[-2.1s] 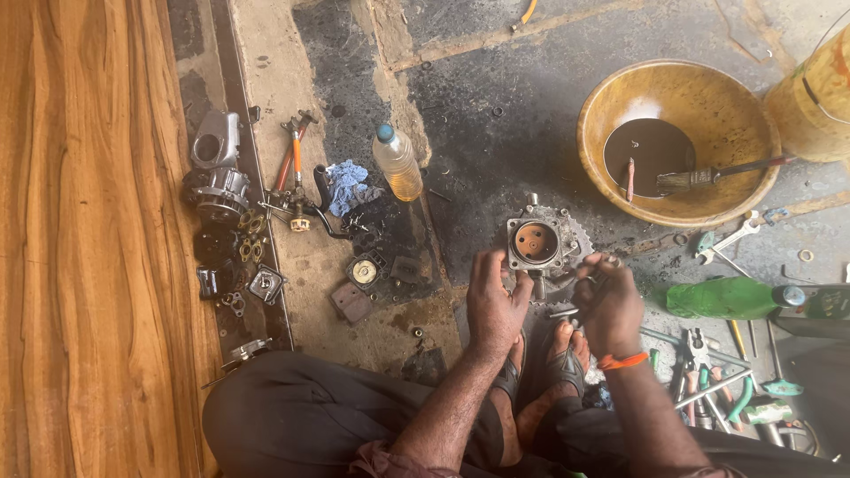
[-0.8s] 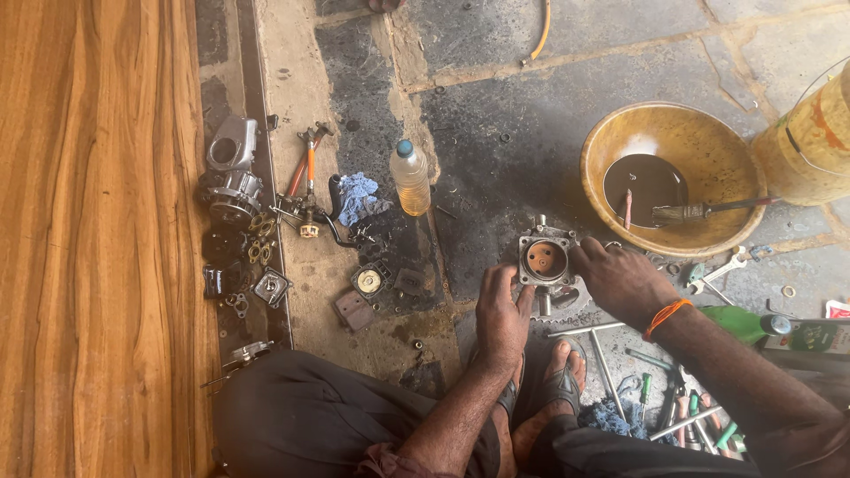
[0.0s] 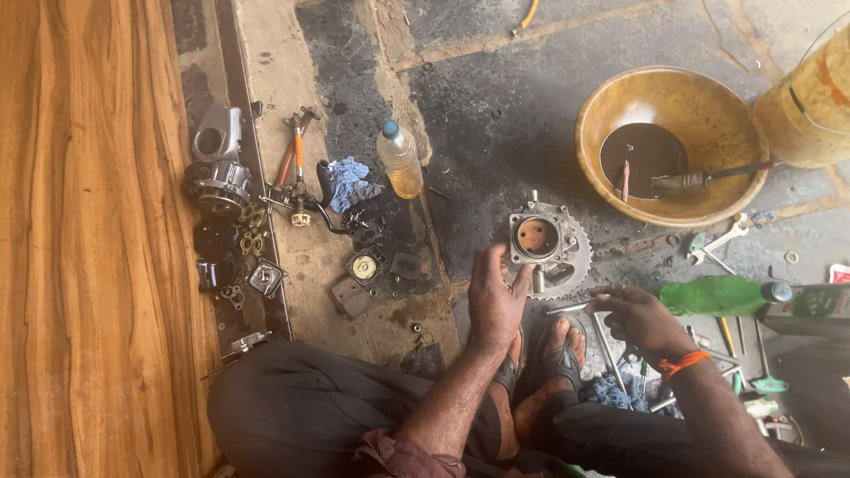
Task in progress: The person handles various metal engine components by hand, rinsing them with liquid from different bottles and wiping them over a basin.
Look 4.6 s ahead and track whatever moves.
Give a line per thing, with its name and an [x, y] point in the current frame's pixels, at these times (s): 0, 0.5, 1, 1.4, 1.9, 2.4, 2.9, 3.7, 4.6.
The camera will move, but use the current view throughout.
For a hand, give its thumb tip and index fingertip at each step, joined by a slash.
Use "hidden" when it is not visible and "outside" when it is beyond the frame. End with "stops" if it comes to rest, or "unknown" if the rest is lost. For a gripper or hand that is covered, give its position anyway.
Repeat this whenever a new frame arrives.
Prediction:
metal engine housing with round copper-coloured bore: [542, 243] [542, 243] [542, 243] [542, 243] [542, 243] [542, 243] [542, 243] [550, 236] [547, 226]
left hand: [530, 266]/[507, 250] [524, 262]/[505, 248] [515, 267]/[508, 256] [511, 274]/[504, 260] [528, 299]/[541, 318] [537, 312]/[550, 328] [532, 305]/[536, 332] [572, 247]/[502, 207] [564, 245]/[522, 182]
right hand: [602, 297]/[591, 293] [580, 301]/[590, 304] [582, 289]/[591, 289] [565, 309]/[558, 302] [579, 337]/[579, 322] [561, 326]/[569, 313] [598, 304]/[591, 297] [562, 256]/[552, 259] [565, 312]/[559, 302]

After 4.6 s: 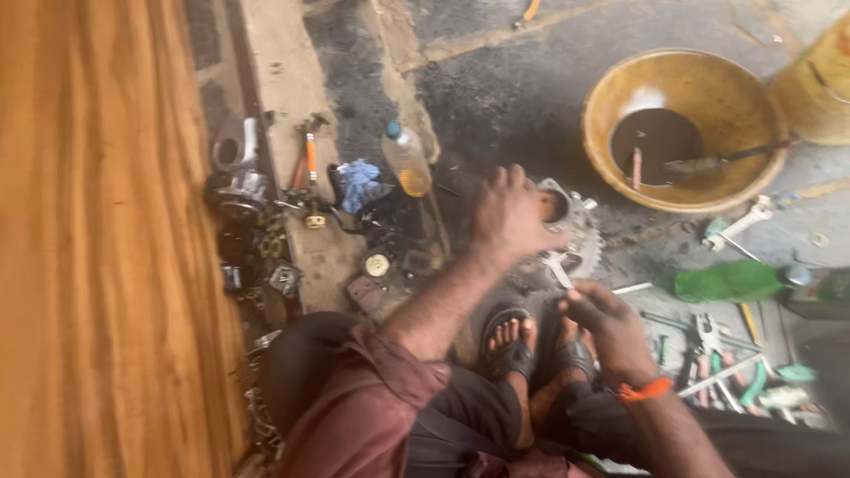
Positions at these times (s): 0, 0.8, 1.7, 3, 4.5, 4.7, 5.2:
small silver open-end spanner: [560, 274] [549, 292] [586, 261] hidden hidden hidden hidden
left hand: [571, 235]/[528, 175] [578, 235]/[520, 199] [548, 227]/[567, 193] [566, 221]/[527, 207] [565, 215]/[528, 203] [565, 221]/[530, 193] [565, 220]/[529, 194]
right hand: [575, 301]/[570, 291] [554, 279]/[551, 283] [568, 254]/[590, 250] [619, 280]/[567, 246] [601, 275]/[560, 253] [579, 276]/[582, 245] [589, 261]/[580, 245]

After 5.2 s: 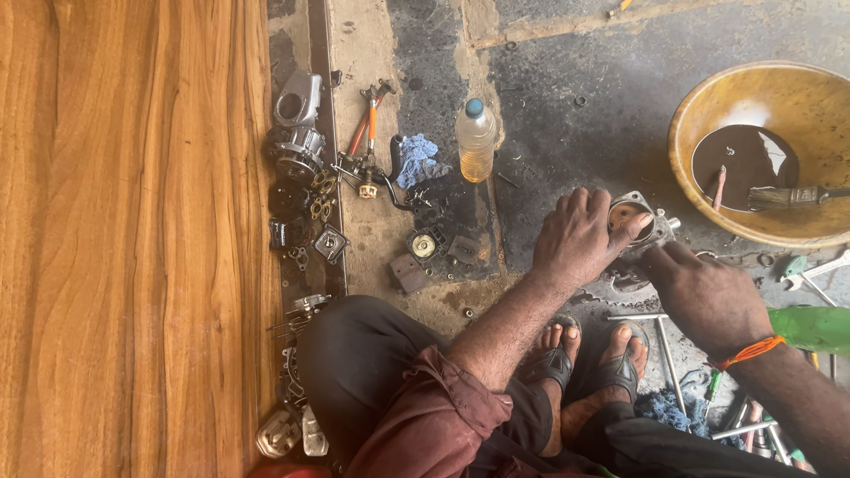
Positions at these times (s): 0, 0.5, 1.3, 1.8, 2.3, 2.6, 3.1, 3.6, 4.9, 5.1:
small silver open-end spanner: hidden [684, 273] [662, 298] [675, 280] hidden hidden hidden hidden hidden hidden
left hand: [643, 233]/[604, 198] [581, 215]/[588, 231] [643, 257]/[604, 195] [613, 261]/[615, 191] [575, 182]/[561, 219] [549, 214]/[586, 243] [541, 225]/[590, 253] [549, 231]/[596, 260] [538, 234]/[611, 260] [541, 236]/[612, 261]
right hand: [660, 280]/[652, 262] [661, 275]/[672, 253] [674, 269]/[656, 275] [673, 288]/[666, 297] [656, 260]/[682, 262] [668, 263]/[669, 256] [667, 268]/[667, 254] [674, 262]/[670, 233] [666, 270]/[663, 252] [659, 264]/[663, 253]

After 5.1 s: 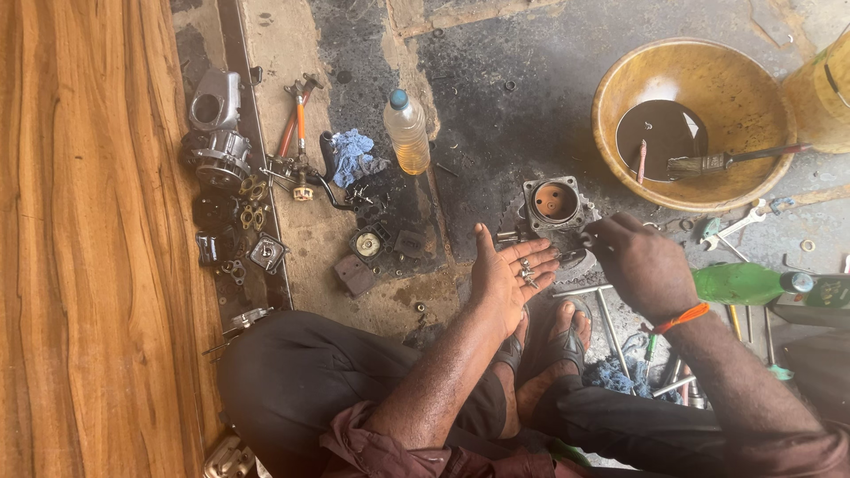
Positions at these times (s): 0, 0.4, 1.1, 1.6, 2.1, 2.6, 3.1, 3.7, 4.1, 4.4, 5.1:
metal engine housing with round copper-coloured bore: [558, 212] [558, 212] [558, 212] [558, 212] [558, 212] [558, 212] [558, 212] [558, 212] [576, 206] [594, 220] [597, 218]
handful of small metal bolts: [526, 272] [524, 272] [544, 282] [535, 283] [528, 272] [527, 273] [531, 275] [540, 281] hidden hidden hidden
left hand: [476, 229]/[546, 246] [475, 230]/[547, 248] [533, 244]/[564, 258] [526, 241]/[557, 262] [513, 225]/[542, 259] [509, 226]/[543, 258] [494, 228]/[553, 253] [534, 246]/[566, 262] [561, 211]/[538, 234] [574, 181]/[558, 184] [553, 219]/[523, 211]
right hand: [588, 245]/[591, 234] [588, 253]/[591, 232] [583, 279]/[574, 252] [582, 211]/[598, 209] [585, 220]/[601, 197] [579, 215]/[589, 193] [585, 212]/[595, 203] [601, 214]/[606, 198] [577, 180]/[584, 175] [617, 219]/[617, 230] [611, 265]/[601, 267]

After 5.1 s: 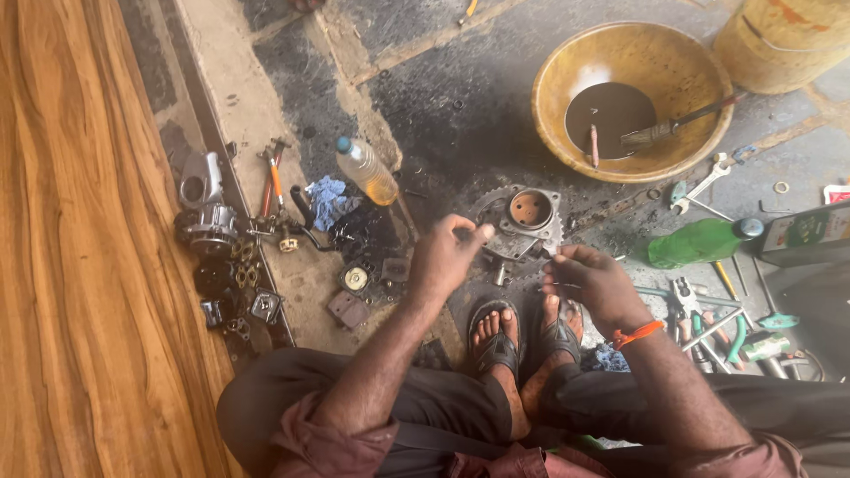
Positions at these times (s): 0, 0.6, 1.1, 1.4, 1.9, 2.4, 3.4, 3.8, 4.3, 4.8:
small silver open-end spanner: [552, 259] [519, 279] [580, 228] hidden hidden hidden hidden hidden hidden hidden
left hand: [492, 227]/[470, 225] [503, 280]/[464, 215] [512, 278]/[472, 212] [516, 286]/[475, 221] stops
right hand: [561, 258]/[555, 261] [533, 244]/[537, 252] [598, 240]/[590, 228] [563, 268]/[565, 261] [541, 252]/[554, 237] [530, 248]/[551, 246] [539, 245]/[547, 237] [533, 245]/[547, 240] [526, 245]/[542, 234] [535, 248]/[544, 238]

